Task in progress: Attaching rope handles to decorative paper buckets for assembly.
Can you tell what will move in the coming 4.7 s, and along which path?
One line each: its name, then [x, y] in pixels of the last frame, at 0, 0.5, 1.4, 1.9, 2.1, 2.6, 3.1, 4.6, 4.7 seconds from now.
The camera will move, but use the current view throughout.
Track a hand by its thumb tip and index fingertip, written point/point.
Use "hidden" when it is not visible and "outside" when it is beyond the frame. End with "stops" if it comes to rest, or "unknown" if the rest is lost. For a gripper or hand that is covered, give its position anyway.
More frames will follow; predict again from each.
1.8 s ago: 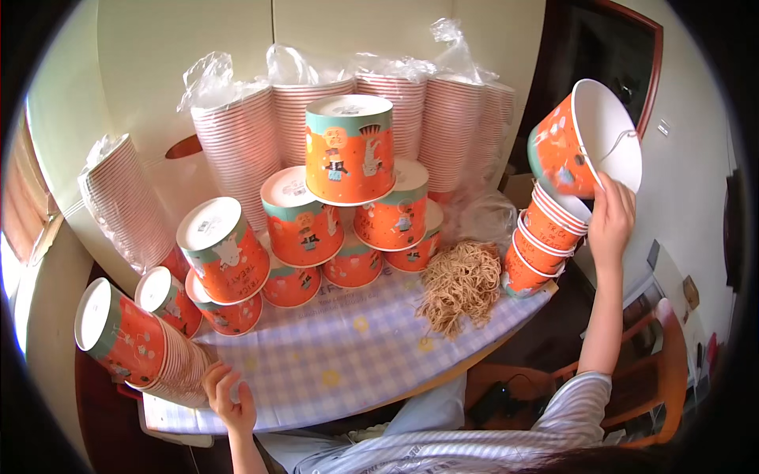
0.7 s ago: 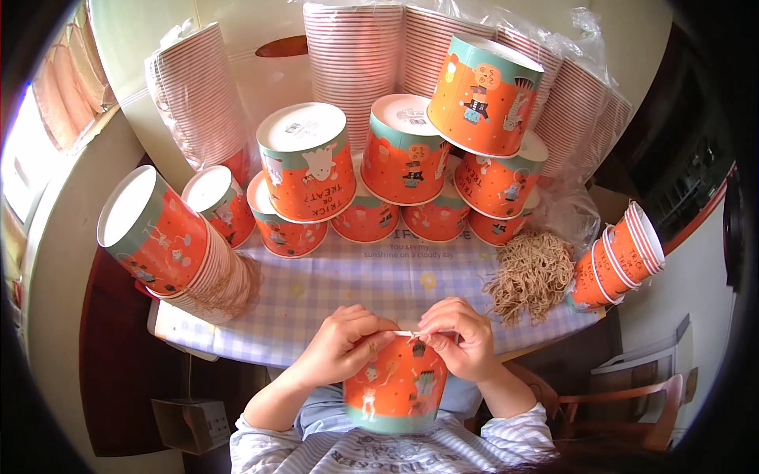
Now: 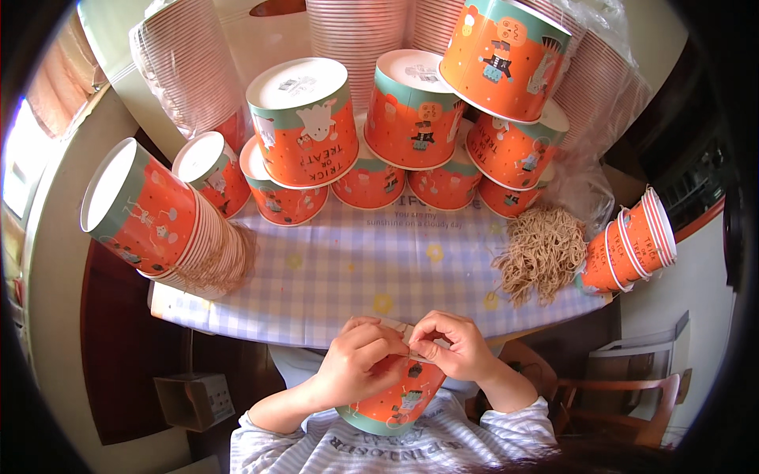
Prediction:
orange Halloween paper bucket with twine handle: [394, 389] [379, 382] [391, 379] [414, 355] [423, 352] [425, 344] [441, 333] [438, 341] [436, 342]
left hand: [399, 360]/[402, 351] [376, 359]/[374, 353] [382, 384]/[373, 382] [395, 366]/[379, 370] [403, 370]/[380, 368] [378, 355]/[375, 351] [370, 343]/[370, 340] [327, 323]/[333, 315] [327, 320]/[335, 307]
right hand: [412, 345]/[413, 340] [393, 357]/[398, 346] [389, 389]/[388, 384] [404, 373]/[403, 371] [402, 370]/[405, 369] [402, 355]/[399, 349] [519, 299]/[513, 281] [466, 349]/[466, 326] [454, 355]/[448, 332]

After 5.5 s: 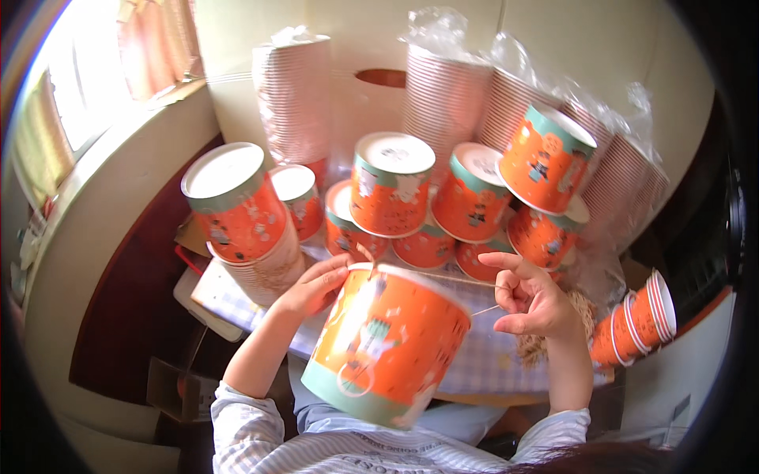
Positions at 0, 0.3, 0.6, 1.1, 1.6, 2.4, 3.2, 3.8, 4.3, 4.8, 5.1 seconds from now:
orange Halloween paper bucket with twine handle: [389, 344] [249, 239] [223, 133] [226, 185] [238, 199] stops
left hand: [339, 271]/[354, 275] [211, 185]/[225, 189] [190, 119]/[198, 123] [192, 185]/[193, 163] [227, 213]/[199, 177] [220, 217]/[199, 181] [260, 277]/[237, 250] [229, 268]/[195, 228] [250, 263]/[246, 261] [244, 258]/[244, 252] [241, 250]/[240, 247]
right hand: [493, 332]/[477, 256] [382, 197]/[361, 153] [261, 194]/[274, 106] [261, 200]/[276, 158] [273, 217]/[280, 179] [276, 228]/[280, 199] [658, 313]/[663, 305] [666, 318]/[666, 306] [631, 287]/[637, 262] [251, 213]/[234, 173] [246, 204]/[236, 184]

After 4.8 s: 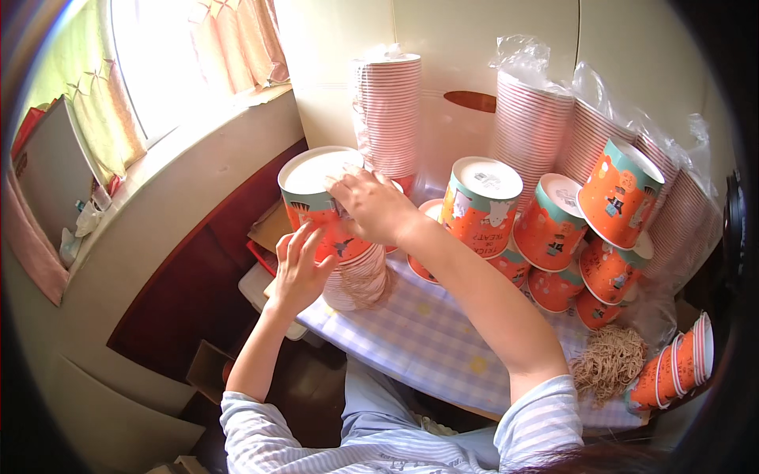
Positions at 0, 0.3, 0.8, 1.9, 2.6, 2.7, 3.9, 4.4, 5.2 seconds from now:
orange Halloween paper bucket with twine handle: [695, 352] [695, 352] [695, 352] [695, 352] [695, 352] [695, 352] [714, 334] hidden [634, 341]
left hand: [329, 261]/[330, 256] [326, 254]/[326, 250] [319, 255]/[314, 239] [313, 220]/[303, 192] [319, 224]/[302, 187] [317, 224]/[298, 188] [397, 291]/[401, 280] [421, 308]/[427, 302] [575, 343]/[589, 314]
right hand: [344, 220]/[331, 180] [339, 211]/[332, 191] [356, 257]/[357, 237] [354, 259]/[353, 251] [496, 294]/[498, 279] [520, 300]/[524, 284] unknown

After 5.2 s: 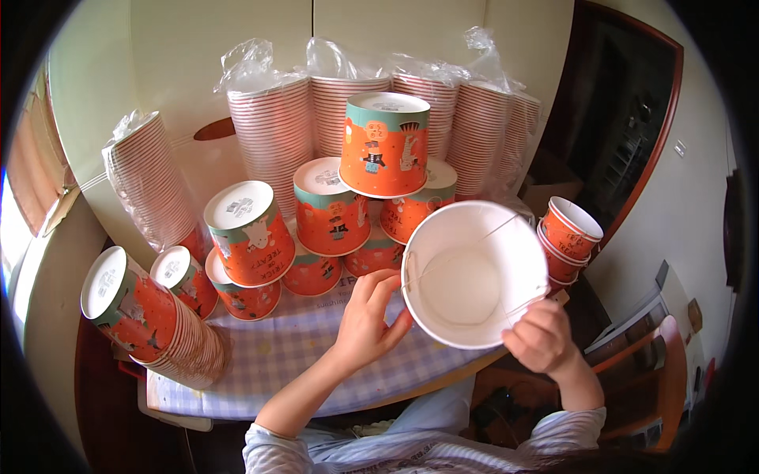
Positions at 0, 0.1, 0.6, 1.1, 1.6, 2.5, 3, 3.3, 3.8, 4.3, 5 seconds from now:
orange Halloween paper bucket with twine handle: [474, 274] [463, 287] [433, 319] [390, 307] [272, 316] [329, 339] [346, 353] [353, 366] [365, 400] [374, 425] [371, 427]
orange Halloween paper bucket with twine handle: hidden hidden [375, 346] [375, 346] [384, 340] [585, 205] [576, 222] stops
left hand: [407, 309]/[401, 279] [396, 306]/[391, 291] [350, 283]/[352, 293] [282, 298]/[298, 292] [229, 330]/[236, 322] [293, 351]/[298, 339] [304, 371]/[306, 353] [312, 398]/[300, 369] [336, 439]/[316, 415] [308, 438]/[308, 424] [376, 430]/[385, 416]
right hand: [509, 335]/[506, 334] [499, 344]/[495, 343] [494, 347]/[492, 351] [451, 347]/[444, 353] [397, 399]/[386, 380] [595, 205]/[592, 186] [391, 350]/[393, 314] [393, 338]/[398, 325] [402, 368]/[401, 357] [392, 407]/[393, 403] [398, 411]/[398, 404]

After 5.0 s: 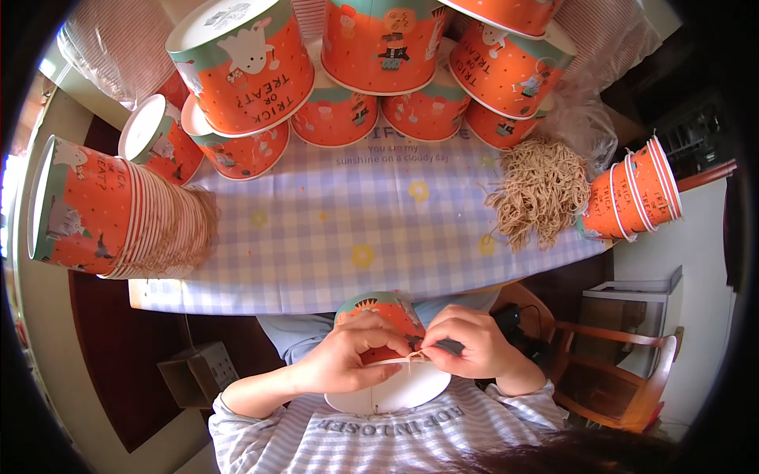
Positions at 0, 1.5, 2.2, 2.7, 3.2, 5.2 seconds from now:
left hand: [391, 368]/[407, 352] [398, 368]/[412, 355] [408, 360]/[410, 354] [394, 362]/[400, 353] [400, 366]/[404, 357] [407, 362]/[417, 360]
right hand: [425, 349]/[429, 343] [428, 357]/[429, 353] [429, 357]/[426, 351] [421, 357]/[425, 350] [421, 358]/[423, 352] [442, 342]/[443, 336]

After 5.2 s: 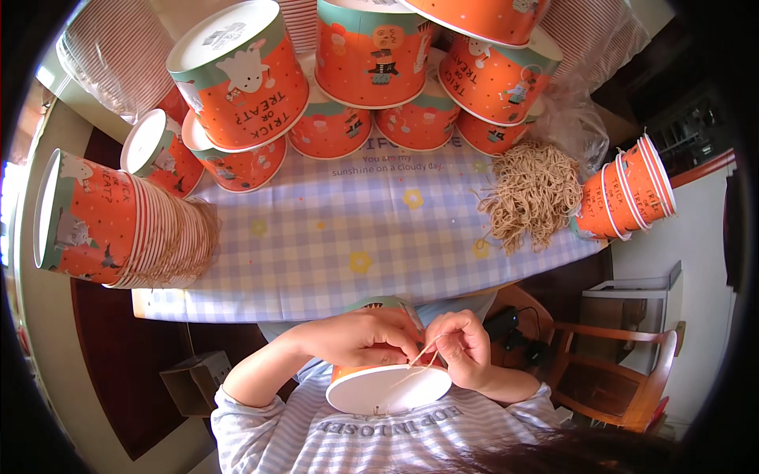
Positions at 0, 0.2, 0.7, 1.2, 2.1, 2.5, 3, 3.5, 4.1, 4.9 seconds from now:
orange Halloween paper bucket with twine handle: [385, 359] [385, 358] [382, 357] [395, 354] [426, 234] stops
left hand: [404, 363]/[413, 361] [404, 361]/[406, 359] [365, 322]/[375, 322] [369, 291]/[375, 291] [353, 234]/[360, 222] [375, 248]/[383, 240] [351, 246]/[362, 237] [351, 244]/[353, 238] [359, 250]/[341, 234] [357, 259]/[354, 248]
right hand: [437, 343]/[438, 337] [435, 344]/[437, 338] [426, 378]/[424, 369] [427, 323]/[425, 311] [397, 249]/[395, 241] [384, 211]/[382, 216] [375, 261]/[376, 241] [373, 292]/[378, 289] [362, 265]/[355, 236] [372, 257]/[377, 230]

